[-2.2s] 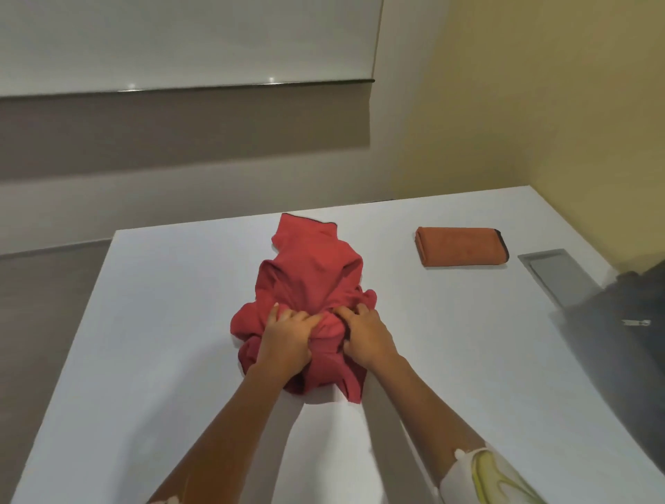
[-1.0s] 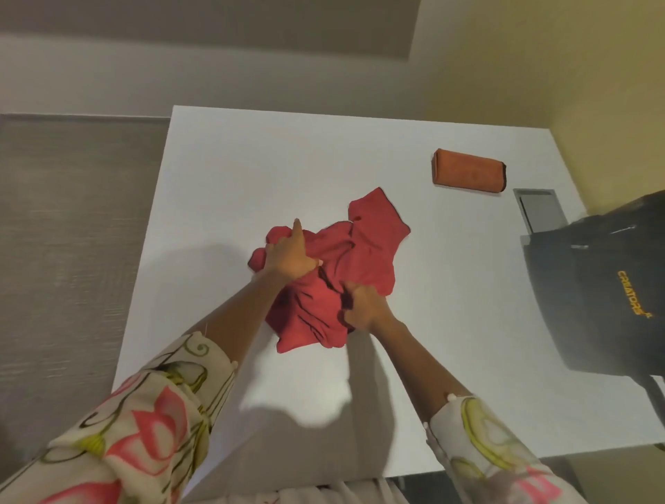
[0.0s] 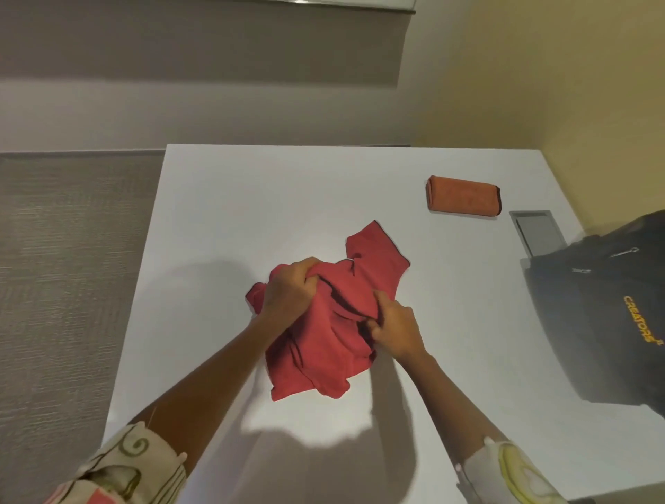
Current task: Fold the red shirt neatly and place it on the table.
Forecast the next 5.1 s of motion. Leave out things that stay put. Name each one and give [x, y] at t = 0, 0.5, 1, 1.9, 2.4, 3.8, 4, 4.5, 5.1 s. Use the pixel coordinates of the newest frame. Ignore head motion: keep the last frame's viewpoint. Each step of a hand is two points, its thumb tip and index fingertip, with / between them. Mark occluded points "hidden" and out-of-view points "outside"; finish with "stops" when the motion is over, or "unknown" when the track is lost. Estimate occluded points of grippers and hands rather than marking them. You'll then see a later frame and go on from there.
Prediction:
red polo shirt: [327, 317] [333, 297] [335, 193] [321, 330] [327, 326] [306, 347] [301, 335] [293, 337] [280, 308]
left hand: [312, 271]/[323, 263] [299, 225]/[291, 225] [236, 43]/[280, 1] [304, 346]/[288, 342] [341, 294]/[353, 272] [356, 299]/[353, 294] [310, 261]/[329, 258] [346, 253]/[340, 220] [286, 193]/[287, 183]
right hand: [363, 317]/[368, 297] [442, 234]/[428, 222] [520, 148]/[513, 134] [389, 343]/[388, 335] [379, 296]/[378, 291] [357, 303]/[358, 289] [392, 304]/[392, 302] [325, 230]/[324, 218] [316, 313]/[308, 304]

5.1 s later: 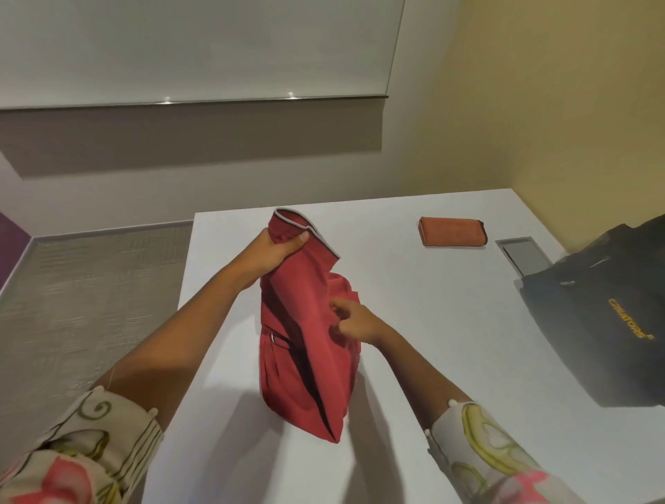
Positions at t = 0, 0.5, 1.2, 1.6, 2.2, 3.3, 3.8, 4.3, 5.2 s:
red polo shirt: [309, 327] [328, 281] [394, 301] [399, 311] [398, 308] [384, 332] [379, 327] [380, 309] [377, 318]
left hand: [309, 232]/[309, 226] [304, 193]/[302, 189] [299, 224]/[296, 228] [311, 309]/[319, 304] [328, 341]/[319, 337] [303, 302]/[305, 305] [296, 277]/[298, 279] [232, 231]/[245, 252] [260, 250]/[265, 268]
right hand: [338, 333]/[330, 326] [416, 261]/[423, 268] [401, 361]/[397, 354] [442, 381]/[438, 357] [456, 304]/[456, 312] [478, 326]/[483, 326] [447, 281]/[448, 291] [480, 259]/[489, 235] [457, 314]/[452, 303]

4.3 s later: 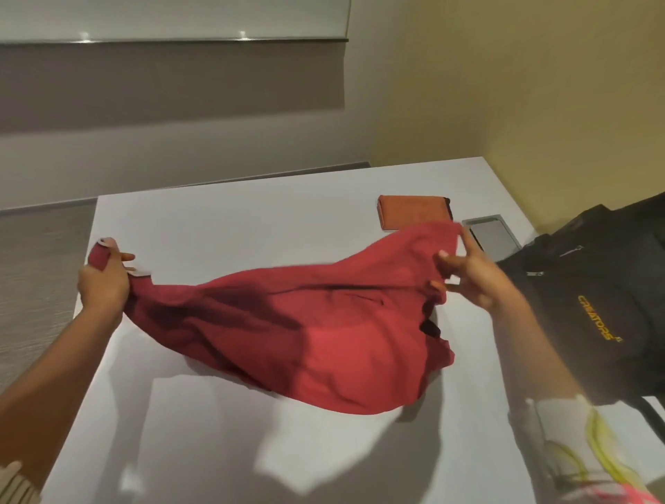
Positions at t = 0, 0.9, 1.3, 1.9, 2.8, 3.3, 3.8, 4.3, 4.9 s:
red polo shirt: [317, 327] [321, 328] [316, 331] [323, 345] [305, 395] [266, 431] [300, 377] [301, 251] [234, 37]
left hand: [109, 236]/[138, 261] [163, 255]/[176, 275] [187, 279]/[157, 266] [180, 344]/[174, 307] [81, 302]/[87, 314] outside [5, 316]/outside outside unknown
right hand: [441, 258]/[452, 226] [415, 314]/[410, 301] [438, 273]/[428, 263] [477, 256]/[456, 257] [531, 335]/[518, 344] [491, 369]/[485, 358] [581, 257]/[570, 248] [632, 104]/[619, 91] outside

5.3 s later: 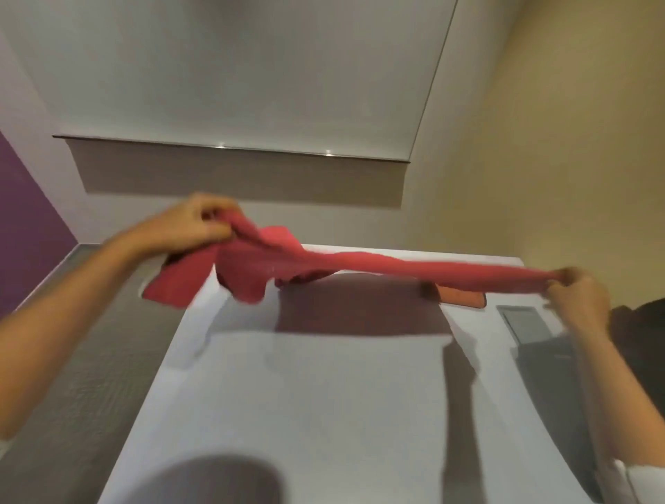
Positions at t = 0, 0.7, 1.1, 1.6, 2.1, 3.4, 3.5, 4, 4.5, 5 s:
red polo shirt: [348, 263] [346, 404] [347, 402] [338, 394] [327, 390] [328, 385] [325, 387] [328, 388] [327, 387] [302, 378]
left hand: [234, 251]/[248, 249] [261, 457]/[251, 463] [202, 422]/[187, 431] [179, 397]/[186, 405] [162, 363]/[160, 363] [177, 388]/[167, 399] [181, 393]/[171, 405] [158, 389]/[164, 383] [191, 387]/[172, 399] [187, 386]/[186, 402]
right hand: [550, 296]/[545, 291] [503, 484]/[509, 482] [422, 447]/[422, 441] [313, 418]/[316, 393] [294, 400]/[307, 382] [256, 387]/[271, 372] [247, 388]/[261, 375] [208, 430]/[202, 397] [204, 425]/[200, 411] [218, 327]/[207, 317]

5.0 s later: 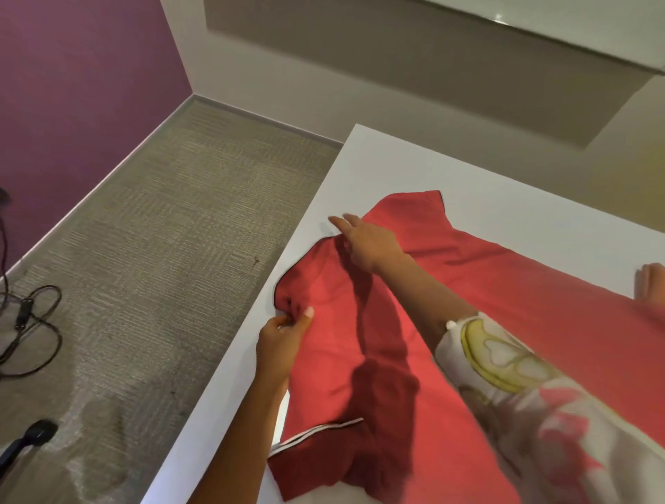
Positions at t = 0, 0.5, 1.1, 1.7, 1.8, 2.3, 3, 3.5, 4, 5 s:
red polo shirt: [457, 358] [443, 352] [441, 361] [452, 368] [452, 370] [448, 360] [459, 337] [464, 372] stops
left hand: [311, 312]/[305, 328] [273, 324]/[258, 291] [375, 326]/[363, 287] [431, 328]/[421, 291] [431, 342]/[421, 302] [434, 255]/[429, 234] [440, 233]/[418, 199] [501, 348]/[474, 301] [500, 366]/[482, 316] [381, 448]/[363, 378]
right hand: [354, 247]/[341, 227] [353, 246]/[336, 221] [501, 331]/[512, 312] [596, 388]/[614, 379] [600, 400]/[618, 391] [613, 344]/[630, 342] [607, 317]/[626, 313] [572, 383]/[594, 371] outside [416, 425]/[441, 393]

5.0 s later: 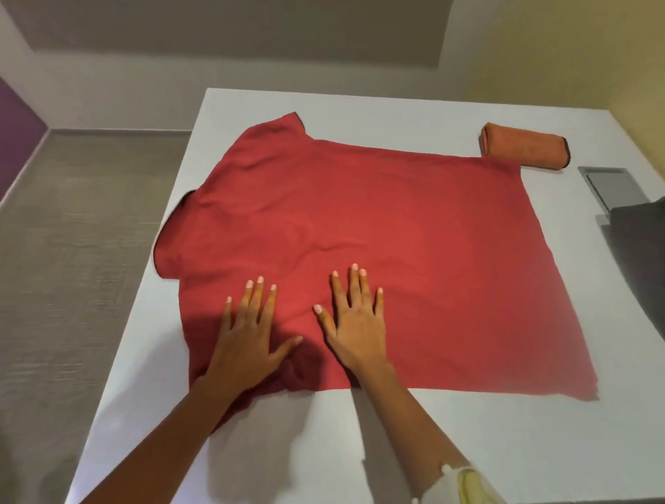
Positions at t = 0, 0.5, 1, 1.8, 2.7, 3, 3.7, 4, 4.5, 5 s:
red polo shirt: [364, 265] [364, 265] [372, 279] [369, 281] [359, 271] [354, 265] [347, 245] [344, 237] stops
left hand: [297, 340]/[268, 294] [236, 376]/[204, 341] [191, 268]/[201, 279] [176, 272]/[150, 274] [225, 320]/[226, 326] [220, 299]/[223, 301] [226, 250]/[228, 250] [220, 198]/[230, 194] [231, 283]/[202, 289] [197, 271]/[186, 277]
right hand: [321, 310]/[339, 279] [283, 355]/[292, 320] [219, 432]/[234, 383] [228, 453]/[220, 437] [277, 386]/[299, 338] [402, 385]/[395, 364] [568, 342]/[556, 336] [558, 279]/[555, 264] [548, 293]/[555, 290] [559, 250]/[563, 243]

